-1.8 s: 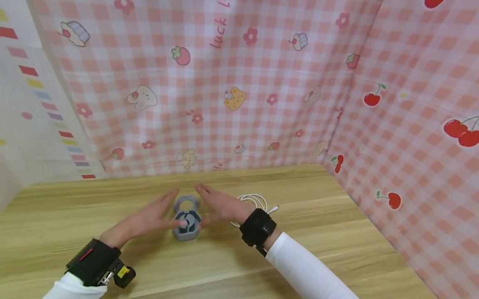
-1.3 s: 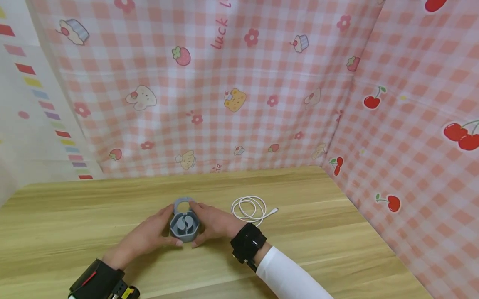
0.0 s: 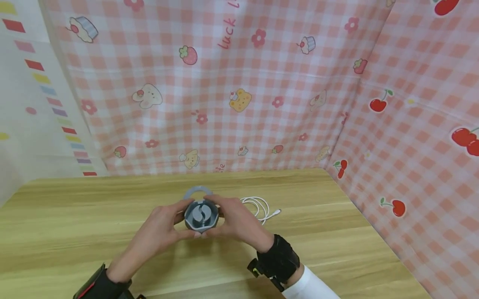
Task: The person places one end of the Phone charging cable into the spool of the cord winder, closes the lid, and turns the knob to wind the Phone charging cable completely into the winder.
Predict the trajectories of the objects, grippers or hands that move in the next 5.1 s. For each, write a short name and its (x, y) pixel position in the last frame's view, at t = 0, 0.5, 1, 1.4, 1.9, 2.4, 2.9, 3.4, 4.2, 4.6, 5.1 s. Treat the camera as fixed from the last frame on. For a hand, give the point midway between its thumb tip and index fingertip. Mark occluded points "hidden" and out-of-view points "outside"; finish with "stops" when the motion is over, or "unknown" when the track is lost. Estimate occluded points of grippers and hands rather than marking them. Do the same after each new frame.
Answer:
gray hexagonal cord winder: (201, 216) (213, 225) (212, 230) (210, 238) (219, 253) (218, 244) (209, 233) (212, 236) (203, 226) (200, 224) (192, 209)
left hand: (199, 214) (206, 220) (202, 219) (204, 225) (213, 236) (208, 228) (198, 220) (204, 223) (195, 215) (194, 213) (184, 203)
right hand: (203, 214) (214, 223) (213, 228) (221, 232) (222, 247) (219, 239) (212, 231) (212, 233) (207, 221) (205, 219) (196, 207)

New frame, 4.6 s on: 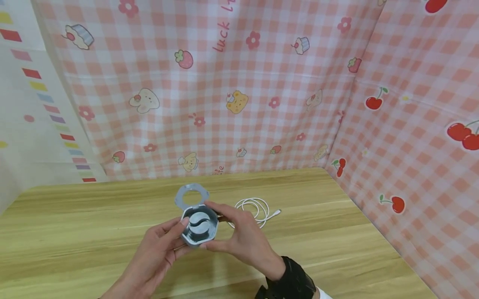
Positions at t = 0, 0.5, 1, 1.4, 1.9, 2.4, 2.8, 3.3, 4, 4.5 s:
gray hexagonal cord winder: (199, 225) (190, 210) (186, 224) (184, 226) (184, 229) stops
white phone charging cable: (254, 210) (254, 210) (254, 210) (254, 210) (254, 210) (254, 210) (254, 210) (251, 209) (258, 212) (263, 227)
left hand: (193, 215) (183, 205) (183, 223) (181, 226) (182, 229) (200, 217) (235, 230) (233, 234) (231, 226) (231, 214)
right hand: (204, 220) (195, 209) (189, 221) (187, 228) (189, 232) (212, 212) (234, 222) (250, 232) (252, 227) (238, 211)

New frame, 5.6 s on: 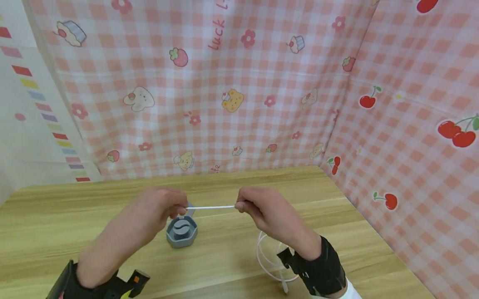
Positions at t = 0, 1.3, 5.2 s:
white phone charging cable: (261, 242) (257, 230) (238, 259)
left hand: (185, 210) (161, 203) (216, 243)
right hand: (237, 207) (242, 208) (229, 238)

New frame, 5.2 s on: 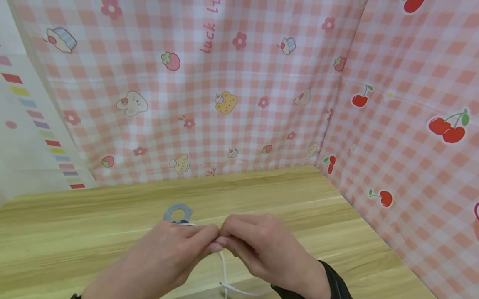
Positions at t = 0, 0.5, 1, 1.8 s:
white phone charging cable: (223, 258) (190, 212) (211, 229) (196, 221)
right hand: (221, 239) (247, 218) (236, 231) (244, 226)

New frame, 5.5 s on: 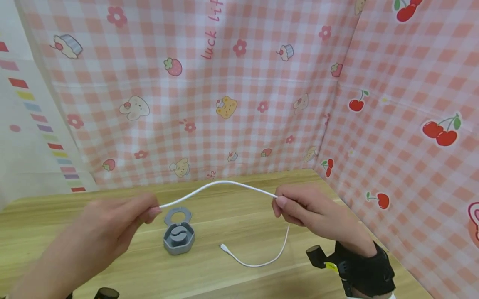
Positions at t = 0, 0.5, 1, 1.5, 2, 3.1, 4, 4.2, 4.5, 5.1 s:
white phone charging cable: (239, 184) (250, 265) (255, 203) (230, 226) (213, 216) (283, 244) stops
left hand: (161, 220) (223, 250) (166, 219) (187, 223) (192, 223) (173, 228) (161, 234) stops
right hand: (275, 207) (234, 249) (283, 206) (239, 227) (222, 219) (181, 222) (181, 226) stops

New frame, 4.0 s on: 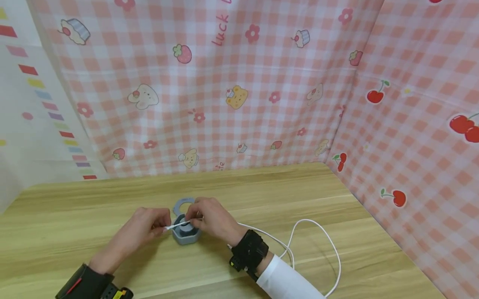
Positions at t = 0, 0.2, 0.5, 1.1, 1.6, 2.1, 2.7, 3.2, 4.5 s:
left hand: (170, 225) (170, 226) (168, 227) (169, 227) (181, 224) (189, 226) stops
right hand: (190, 218) (190, 219) (190, 219) (188, 219) (189, 220) (189, 220) (197, 219) (199, 222) (205, 221)

